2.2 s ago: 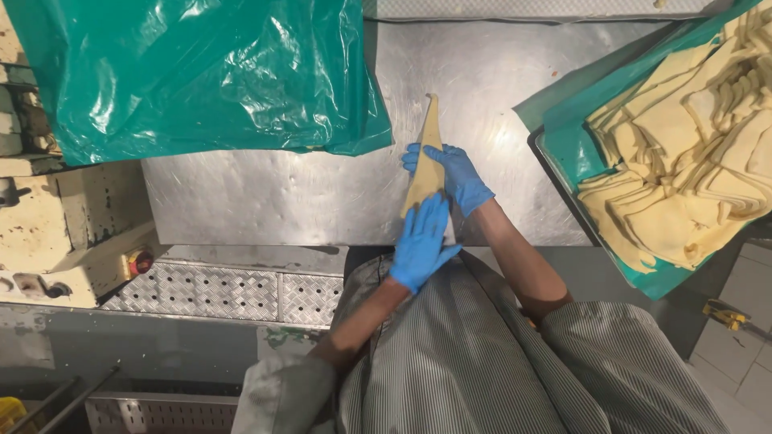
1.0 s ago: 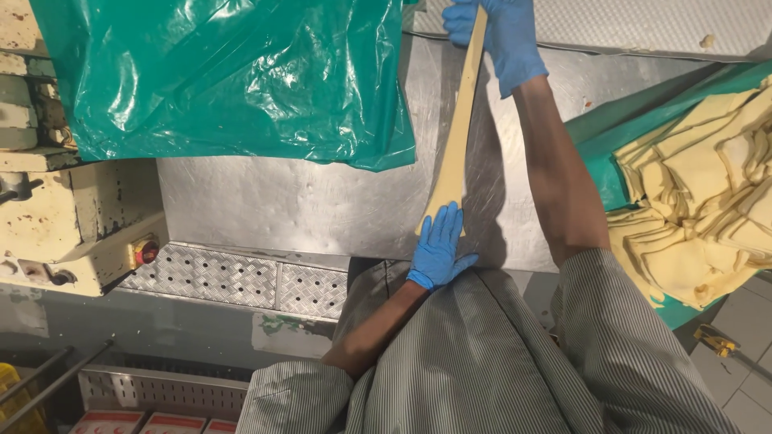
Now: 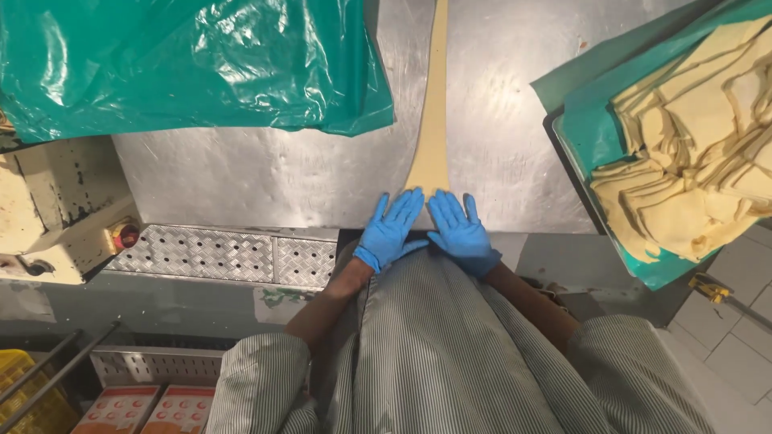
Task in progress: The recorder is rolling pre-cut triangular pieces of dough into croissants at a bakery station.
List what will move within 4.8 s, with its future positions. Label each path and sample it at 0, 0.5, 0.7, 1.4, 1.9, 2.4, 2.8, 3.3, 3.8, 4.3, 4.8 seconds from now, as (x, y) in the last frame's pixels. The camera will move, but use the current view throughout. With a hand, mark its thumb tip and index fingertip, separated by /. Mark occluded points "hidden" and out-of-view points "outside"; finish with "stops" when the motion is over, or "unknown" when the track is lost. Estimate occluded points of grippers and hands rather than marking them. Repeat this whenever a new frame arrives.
croissant dough triangle: (432, 145) (430, 142) (426, 141) (443, 194) (451, 167) (419, 166) (419, 164) (418, 164) (424, 164) (426, 158) (425, 155)
left hand: (426, 243)/(419, 196) (407, 206)/(421, 184) (409, 205)/(417, 192) (420, 213)/(425, 203) (422, 218)/(423, 225) (410, 222)/(408, 212) (408, 257)/(408, 223) (398, 228)/(405, 208) (416, 251)/(420, 222) (428, 250)/(422, 209) (427, 246)/(425, 204)
right hand: (429, 235)/(432, 202) (433, 205)/(430, 186) (438, 204)/(430, 192) (458, 151)/(424, 151) outside (420, 18)/(408, 14) (432, 221)/(439, 187) (435, 220)/(430, 205) (431, 248)/(433, 221) (427, 248)/(431, 213) (426, 244)/(430, 208)

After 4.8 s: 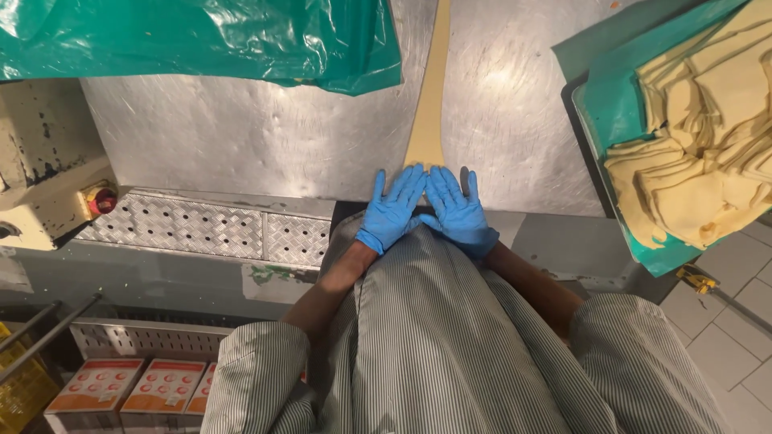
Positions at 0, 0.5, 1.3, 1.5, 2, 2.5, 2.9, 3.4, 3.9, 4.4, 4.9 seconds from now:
croissant dough triangle: (427, 123) (426, 120) (425, 130) (425, 130) (426, 132) (424, 135) (422, 134) (424, 130) (425, 117) (429, 130) (458, 170)
left hand: (422, 222)/(423, 176) (423, 221)/(420, 177) (415, 195)/(422, 168) (412, 190)/(425, 173) (420, 183)/(421, 164) (417, 183)/(423, 163) (414, 176)/(417, 159) (417, 165)/(420, 139) (417, 155)/(430, 119) (419, 138)/(419, 110) (451, 186)/(452, 140)
right hand: (421, 220)/(429, 180) (422, 217)/(427, 179) (440, 189)/(431, 176) (438, 188)/(433, 180) (434, 187)/(430, 177) (432, 183)/(427, 167) (427, 177)/(426, 160) (425, 167)/(424, 145) (429, 155)/(429, 134) (434, 151)/(432, 106) (477, 190)/(492, 172)

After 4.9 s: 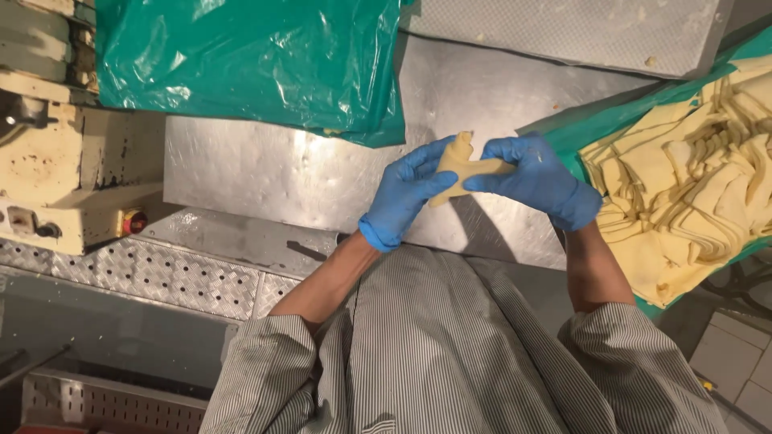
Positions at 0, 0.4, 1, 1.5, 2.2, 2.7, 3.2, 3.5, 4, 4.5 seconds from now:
croissant dough triangle: (456, 168) (466, 173) (469, 178) (466, 180) (467, 177) (469, 172) (462, 165) (460, 161) (435, 118) outside
left hand: (450, 176)/(452, 146) (455, 183)/(460, 156) (456, 188)/(462, 160) (455, 190)/(463, 161) (456, 191)/(466, 166) (458, 189)/(468, 162) (452, 180)/(462, 148) (462, 172)/(467, 137) (431, 126)/(430, 92) outside
right hand: (470, 184)/(483, 173) (482, 190)/(490, 179) (486, 185)/(494, 178) (486, 189)/(494, 180) (486, 187)/(496, 178) (487, 183)/(497, 174) (481, 170)/(486, 161) (481, 158)/(484, 148) (449, 100)/(451, 105) outside

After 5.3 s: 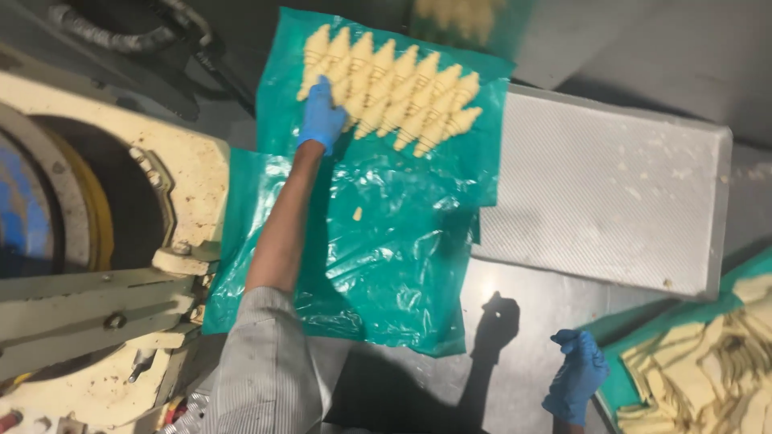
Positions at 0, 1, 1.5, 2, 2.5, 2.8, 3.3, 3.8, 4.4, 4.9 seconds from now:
croissant dough triangle: hidden outside outside outside outside outside (477, 406) (480, 413) (476, 401) (481, 384)
left hand: (340, 108)/(322, 76) outside/(554, 411) outside/(566, 431) outside outside outside (453, 413)/(459, 400) (465, 428)/(462, 417) outside/(488, 428) outside/(488, 414)
right hand: (584, 337)/(570, 336) outside outside outside outside outside (497, 408)/(476, 411) (480, 385)/(466, 381) (481, 369)/(468, 368) (496, 309)/(482, 310)

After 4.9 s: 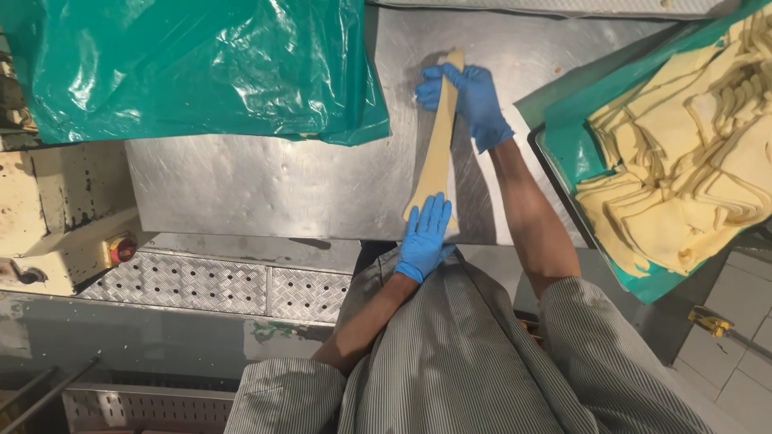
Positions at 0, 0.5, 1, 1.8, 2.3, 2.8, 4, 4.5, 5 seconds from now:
croissant dough triangle: (435, 169) (436, 150) (432, 162) (442, 179) (442, 175) (443, 173) stops
left hand: (455, 248)/(446, 201) (454, 243)/(447, 198) (445, 249)/(439, 200) (427, 265)/(434, 224) (432, 258)/(437, 214) (432, 255)/(437, 213) (425, 214)/(435, 200) (427, 209)/(435, 198) (431, 199)/(435, 184)
right hand: (445, 66)/(430, 74) outside unknown

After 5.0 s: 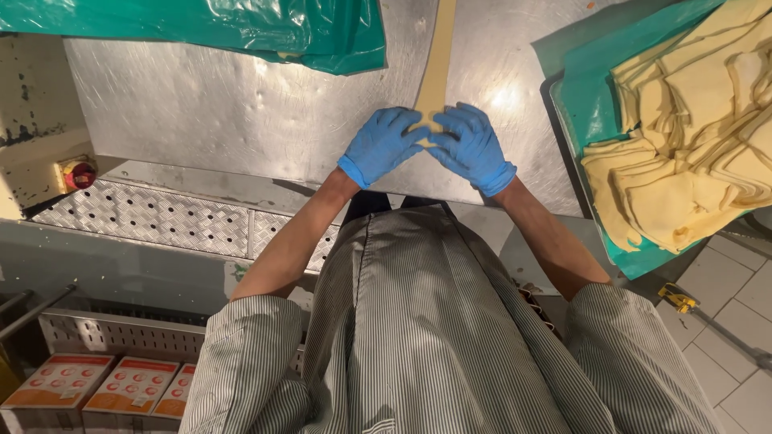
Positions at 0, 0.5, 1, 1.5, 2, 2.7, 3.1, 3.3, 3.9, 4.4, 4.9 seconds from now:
croissant dough triangle: (429, 115) (434, 101) (436, 84) (446, 113) (481, 186) (496, 200) (501, 206) (502, 209) (511, 211) (508, 211) (515, 203)
left hand: (417, 148)/(423, 131) (423, 133)/(429, 107) (425, 114)/(445, 81) (422, 121)/(433, 96) (471, 203)/(478, 162) (481, 219)/(492, 178) (484, 219)/(496, 180) (486, 220)/(498, 181) (495, 228)/(509, 185) (500, 230)/(516, 191) (503, 230)/(518, 184)
right hand: (430, 151)/(430, 136) (431, 135)/(437, 117) (429, 124)/(451, 80) (461, 124)/(457, 102) (499, 198)/(503, 180) (515, 217)/(530, 199) (523, 220)/(535, 202) (529, 220)/(540, 203) (535, 224)/(547, 208) (540, 219)/(553, 204) (539, 221)/(553, 204)

